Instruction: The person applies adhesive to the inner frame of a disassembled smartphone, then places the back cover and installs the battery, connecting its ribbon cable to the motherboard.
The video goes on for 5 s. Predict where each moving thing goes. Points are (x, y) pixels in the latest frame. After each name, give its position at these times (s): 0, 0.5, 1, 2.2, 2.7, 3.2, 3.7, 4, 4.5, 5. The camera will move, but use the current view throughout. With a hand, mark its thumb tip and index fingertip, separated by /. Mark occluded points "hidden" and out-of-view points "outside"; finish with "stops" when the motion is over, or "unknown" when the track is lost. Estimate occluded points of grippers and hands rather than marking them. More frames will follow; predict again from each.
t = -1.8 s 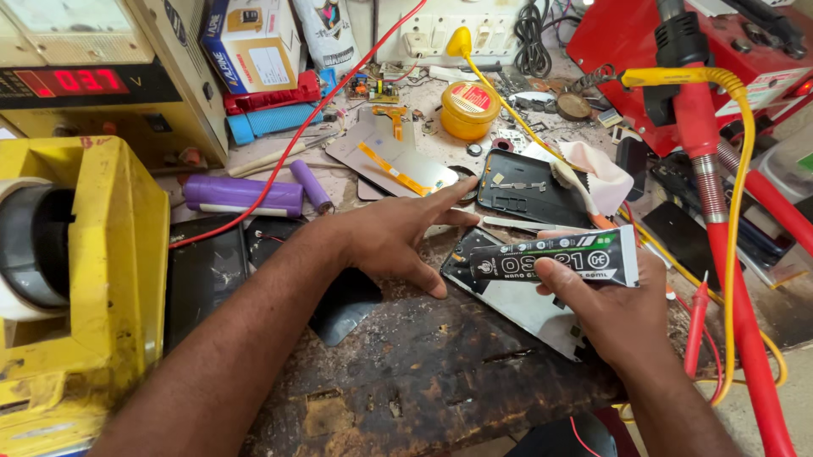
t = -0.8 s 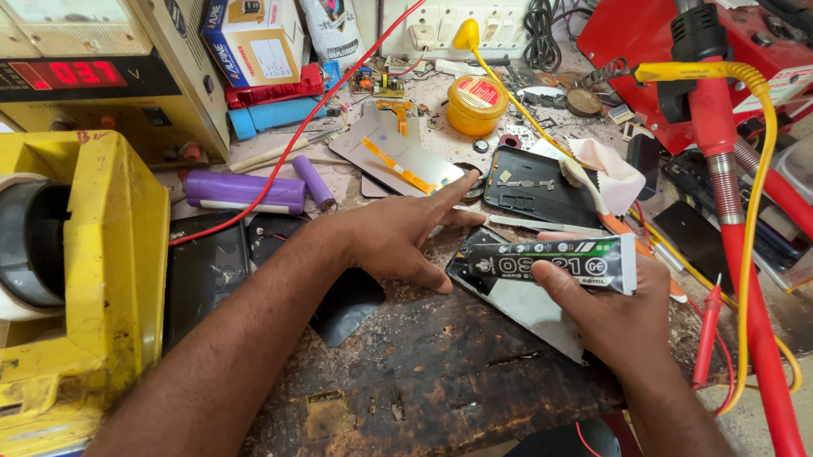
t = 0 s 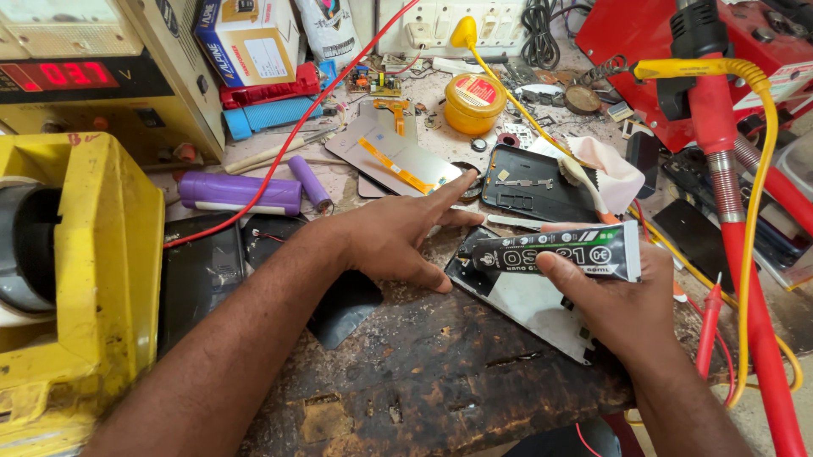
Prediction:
black and white adhesive tube: (554, 253) (557, 250) (555, 250) (557, 246) (558, 246) (561, 245) (561, 244) (560, 244) (626, 225) (716, 278)
left hand: (438, 293)/(470, 168) (435, 292)/(466, 170) (439, 292)/(469, 168) (438, 292)/(468, 171) (441, 293)/(471, 169) (440, 293)/(470, 168) (440, 292)/(471, 168) (440, 293)/(472, 170) (441, 296)/(471, 167) (449, 313)/(478, 181)
right hand: (544, 264)/(549, 236) (545, 261)/(551, 233) (545, 260)/(551, 232) (549, 255)/(557, 228) (550, 254)/(557, 228) (553, 253)/(560, 227) (554, 251)/(561, 226) (552, 250)/(558, 225) (625, 225)/(630, 211) (764, 304)/(758, 270)

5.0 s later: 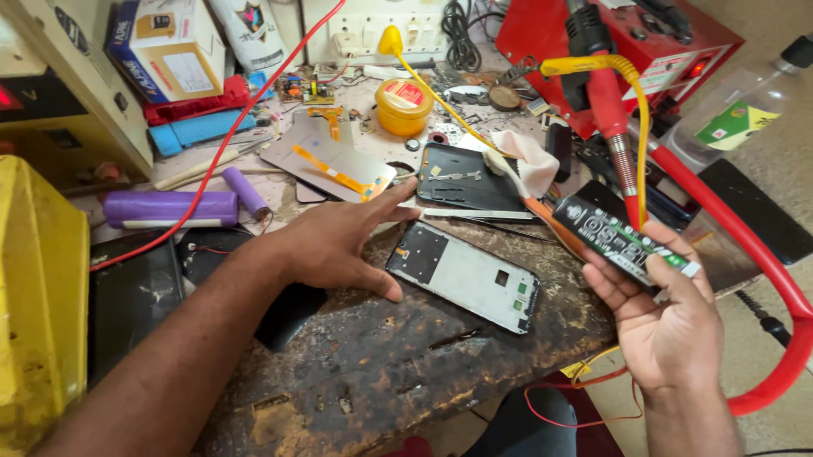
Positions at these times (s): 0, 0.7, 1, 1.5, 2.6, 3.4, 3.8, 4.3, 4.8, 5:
black and white adhesive tube: (620, 242) (603, 284) (622, 288) stops
smartphone inner frame: (462, 275) (466, 275) (470, 264) (284, 178) (402, 156) (468, 159) (500, 205) (483, 197) (468, 199) (465, 195)
replacement phone screen with orange ribbon cable: (328, 164) (328, 164) (328, 164) (348, 170) (575, 183) (538, 210) (528, 208) (505, 192) (481, 198) (472, 194)
left hand: (389, 302)/(408, 176) (400, 296)/(419, 160) (422, 266)/(427, 142) (205, 91)/(258, 91) (350, 60)/(402, 58) (453, 72)/(477, 40) (508, 127)/(520, 91) (477, 121)/(497, 102) (451, 121)/(480, 95) (430, 107)/(472, 84)
right hand: (658, 259)/(652, 231) (585, 316)/(587, 292) (603, 277)/(600, 259) (357, 145)/(365, 129) (612, 200)/(552, 143) (505, 273)/(546, 215) (506, 252)/(540, 191) (481, 245)/(522, 178) (453, 246)/(507, 171) (463, 247)/(522, 165)

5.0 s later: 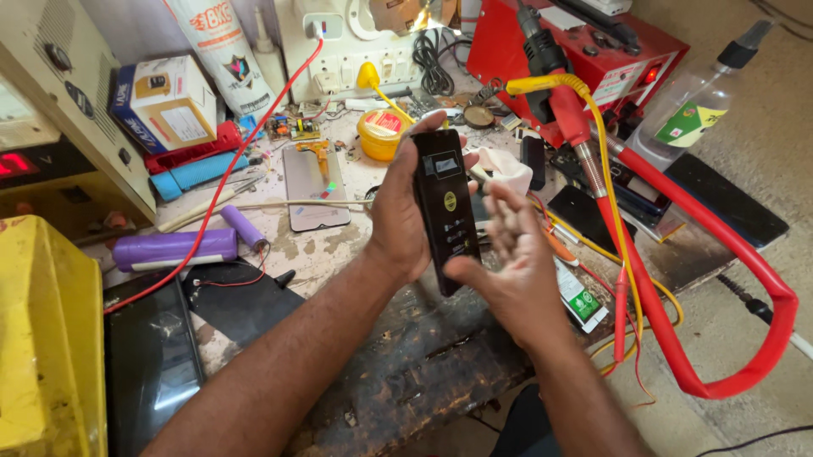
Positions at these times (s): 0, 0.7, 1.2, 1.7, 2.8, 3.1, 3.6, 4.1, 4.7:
smartphone inner frame: (442, 212) (439, 186) (445, 179) (447, 184) (459, 189) (475, 186) (486, 184) (475, 188) (472, 193)
replacement phone screen with orange ribbon cable: (448, 211) (440, 185) (444, 176) (444, 179) (456, 185) (472, 181) (479, 177) (470, 184) (467, 190)
left hand: (402, 137)/(439, 113) (412, 112)/(439, 87) (452, 133)/(462, 124) (456, 127)/(466, 125) (463, 158)/(463, 135) (467, 148)/(469, 123) (481, 149)/(488, 116) (463, 135)/(468, 133) (462, 166)/(456, 145)
right hand: (443, 260)/(493, 181) (465, 242)/(455, 247) (474, 234)/(465, 234) (477, 235)/(468, 236) (490, 236)/(487, 231) (480, 236)/(480, 227) (484, 234)/(483, 221) (487, 239)/(492, 218) (491, 236)/(494, 208)

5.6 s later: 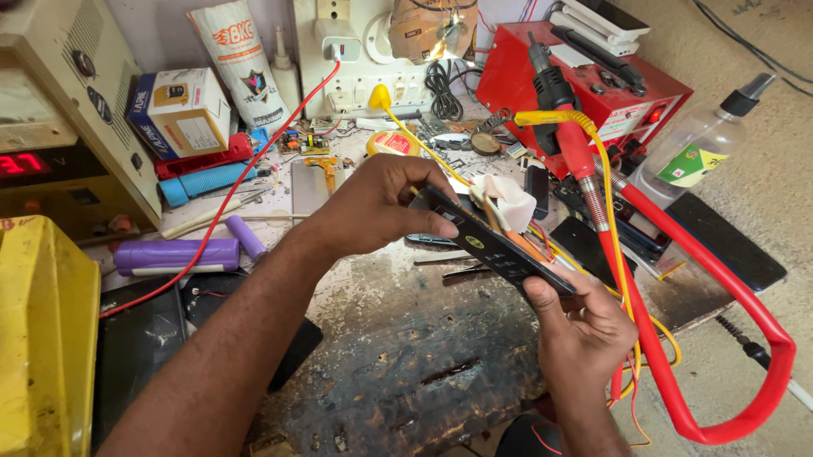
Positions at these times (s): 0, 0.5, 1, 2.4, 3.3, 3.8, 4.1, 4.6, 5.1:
smartphone inner frame: (498, 239) (500, 241) (507, 267) (444, 313) (432, 314) (405, 312) (403, 309) stops
left hand: (450, 235)/(450, 211) (450, 232)/(454, 209) (463, 253)/(482, 231) (406, 279)/(415, 265) (391, 348)/(402, 258) (382, 352)/(399, 268) stops
right hand: (531, 282)/(551, 260) (538, 287)/(555, 271) (564, 268)/(537, 247) (462, 382)/(488, 274) (441, 337)/(449, 302) (416, 328)/(410, 306) (413, 330)/(404, 313) stops

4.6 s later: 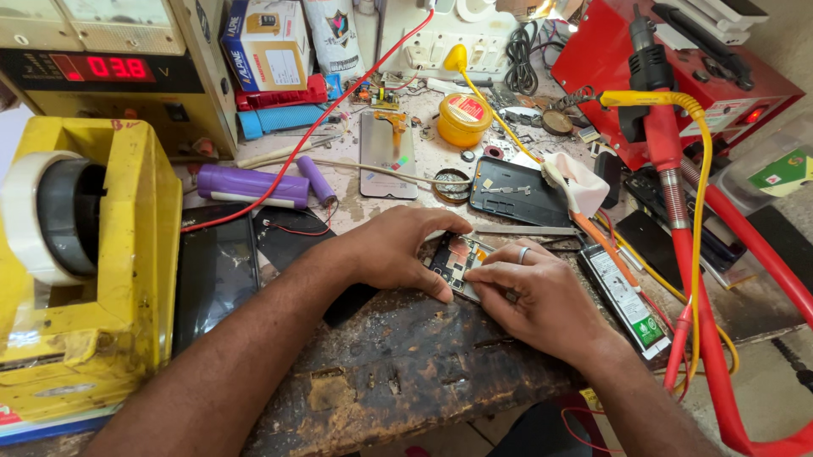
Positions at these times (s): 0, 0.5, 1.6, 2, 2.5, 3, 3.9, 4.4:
smartphone inner frame: (465, 269) (464, 268) (461, 266) (463, 263) (497, 282) (500, 280) (488, 276) (501, 284)
left hand: (443, 303)/(468, 226) (443, 303)/(466, 227) (444, 300)/(465, 227) (444, 301)/(466, 227) (444, 303)/(473, 233) (443, 302)/(468, 225) (447, 302)/(472, 226) (468, 313)/(490, 232)
right hand: (477, 291)/(467, 275) (477, 291)/(468, 274) (481, 292)/(468, 283) (481, 283)/(470, 276) (549, 298)/(543, 272) (525, 366)/(533, 312) (517, 290)/(485, 287) (541, 275)/(515, 260)

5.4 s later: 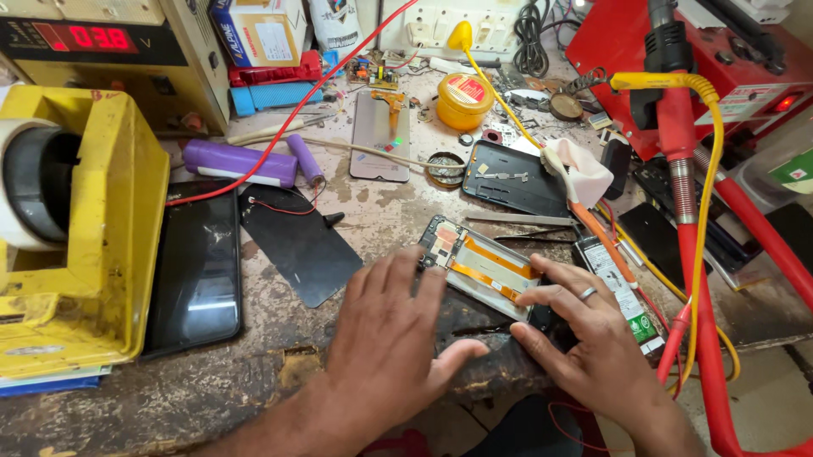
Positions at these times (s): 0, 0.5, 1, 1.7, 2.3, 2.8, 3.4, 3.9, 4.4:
smartphone inner frame: (485, 270) (483, 274) (502, 231) (554, 232) (564, 229) (564, 227) (569, 230) (571, 229) (578, 225)
left hand: (482, 348)/(436, 270) (471, 308)/(421, 264) (492, 284)/(483, 213) (527, 276)/(544, 192) (526, 268)/(546, 183) (528, 267)/(554, 194) (529, 268)/(552, 199) (531, 254)/(549, 201) (536, 248)/(550, 198)
right hand: (515, 331)/(525, 296) (512, 322)/(540, 252) (534, 310)/(559, 240) (541, 264)/(542, 232) (544, 256)/(551, 226) (536, 257)/(547, 233) (534, 260)/(550, 229) (543, 246)/(558, 221) (548, 242)/(565, 216)

